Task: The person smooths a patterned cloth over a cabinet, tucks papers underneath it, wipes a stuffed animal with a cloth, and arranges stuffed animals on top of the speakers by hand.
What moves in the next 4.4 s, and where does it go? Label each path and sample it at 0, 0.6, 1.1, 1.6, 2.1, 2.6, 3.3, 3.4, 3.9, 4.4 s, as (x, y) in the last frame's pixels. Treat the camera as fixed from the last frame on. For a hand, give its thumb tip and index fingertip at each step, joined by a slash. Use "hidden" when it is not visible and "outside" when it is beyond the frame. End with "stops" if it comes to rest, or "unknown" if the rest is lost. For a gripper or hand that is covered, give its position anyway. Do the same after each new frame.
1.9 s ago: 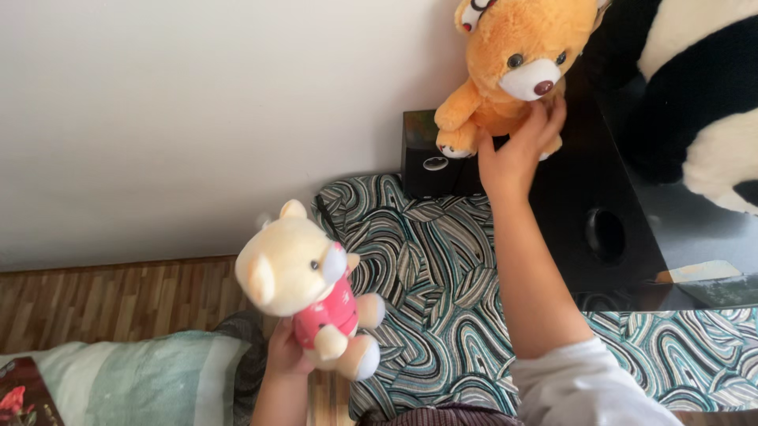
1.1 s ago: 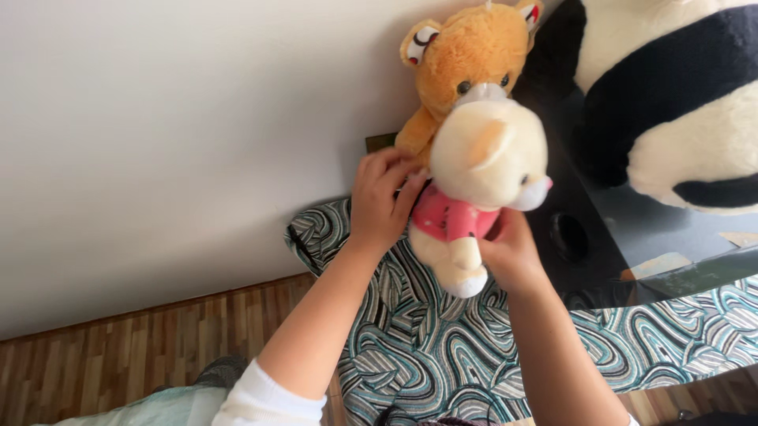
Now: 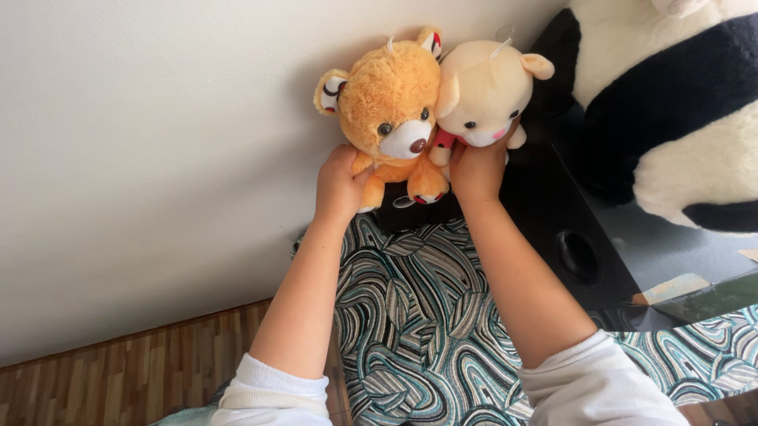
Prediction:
orange teddy bear: (388, 121) (375, 113) (375, 112) (362, 124) (331, 149) (374, 115) (373, 90) (364, 87) (317, 148) (339, 192)
cream plush in pink shirt: (483, 104) (471, 123) (463, 95) (462, 149) (457, 105) (455, 81) (475, 67) (469, 62) (460, 95) (460, 95)
left hand: (375, 165)/(365, 152) (369, 162)/(346, 133) (360, 161)/(347, 135) (369, 169)/(337, 134) (336, 174)/(316, 155) (362, 154)/(349, 138) (373, 141)/(349, 125) (371, 140)/(338, 121) (320, 183)/(297, 169) (349, 224)/(326, 212)
right hand: (458, 131)/(516, 100) (430, 182)/(478, 150) (444, 142)/(456, 136) (438, 190)/(479, 142) (443, 127)/(482, 109) (444, 127)/(481, 90) (438, 165)/(453, 120) (442, 162)/(458, 125) (442, 164)/(448, 136) (427, 194)/(421, 182)

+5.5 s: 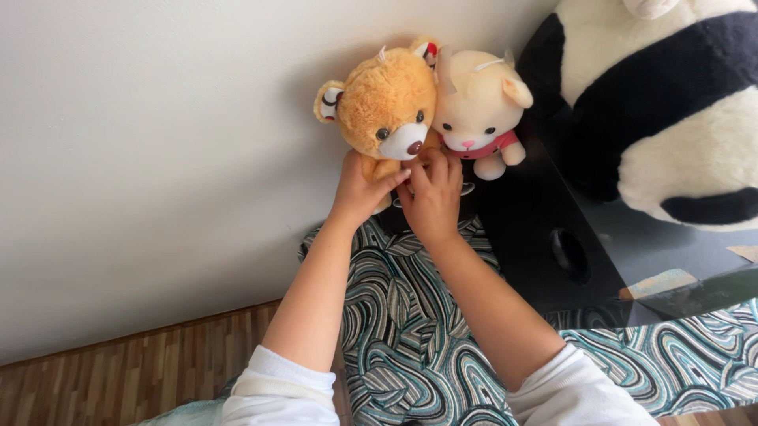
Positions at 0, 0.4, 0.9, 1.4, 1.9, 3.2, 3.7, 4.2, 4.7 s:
orange teddy bear: (388, 118) (350, 133) (292, 199) (297, 207) (309, 224) outside (750, 10) (667, 11) (663, 35)
cream plush in pink shirt: (478, 111) (478, 111) (450, 90) (430, 96) (398, 89) stops
left hand: (405, 175)/(376, 146) (350, 172)/(337, 155) (293, 234)/(283, 218) (297, 240)/(287, 222) (303, 255)/(296, 232) (690, 292)/(661, 224) (663, 214)/(648, 179) (654, 195)/(643, 173) (659, 199)/(647, 177)
right hand: (401, 185)/(404, 159) (430, 179)/(451, 154) (424, 125)/(489, 99) (424, 130)/(462, 108) (430, 169)/(472, 135) (720, 278)/(744, 221) (707, 87)/(723, 39) (618, 82)/(645, 31) (625, 75)/(643, 35)

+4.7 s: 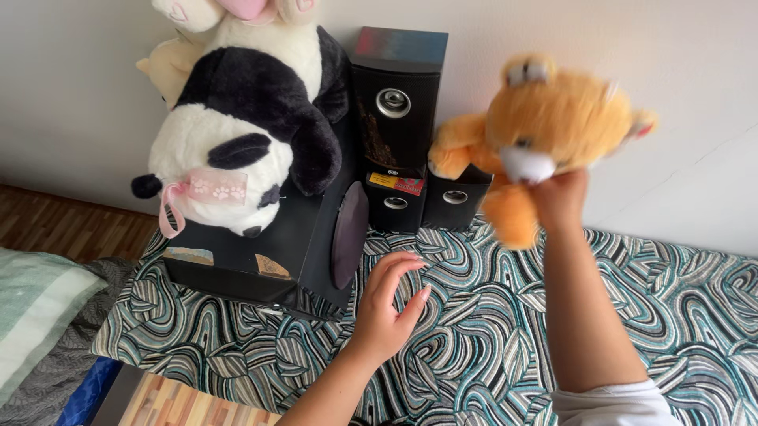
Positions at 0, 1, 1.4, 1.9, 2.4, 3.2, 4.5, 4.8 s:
orange teddy bear: (542, 140) (427, 49) (423, 50) (390, 18) (390, 18) hidden hidden hidden
left hand: (427, 291)/(421, 265) (465, 154)/(425, 93) (426, 149)/(402, 80) (434, 173)/(386, 101) (237, 410)/(203, 406) outside outside outside
right hand: (521, 168)/(545, 135) (487, 14)/outside (458, 75)/(495, 17) (476, 110)/(541, 60) (279, 393)/(263, 412) outside outside outside

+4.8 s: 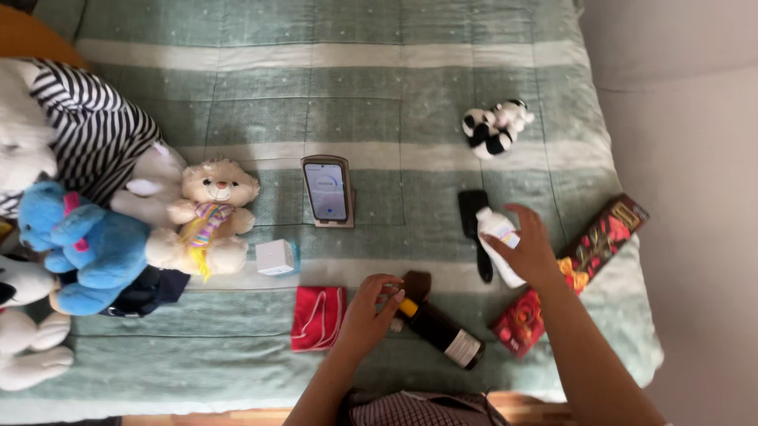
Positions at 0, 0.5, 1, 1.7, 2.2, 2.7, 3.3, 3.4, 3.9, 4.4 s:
small panda plush: (484, 134) (484, 134) (485, 111) (429, 355) outside outside outside outside outside outside
tiny cow plush: (513, 116) (513, 116) (508, 117) (487, 346) outside outside outside outside outside outside
left hand: (400, 294)/(399, 282) (420, 258)/(413, 250) (426, 261)/(418, 252) (412, 365)/(420, 313) outside outside outside outside outside outside
right hand: (486, 235)/(506, 205) (468, 167)/(486, 118) (481, 151)/(496, 128) (455, 384)/(477, 352) outside outside outside outside outside outside

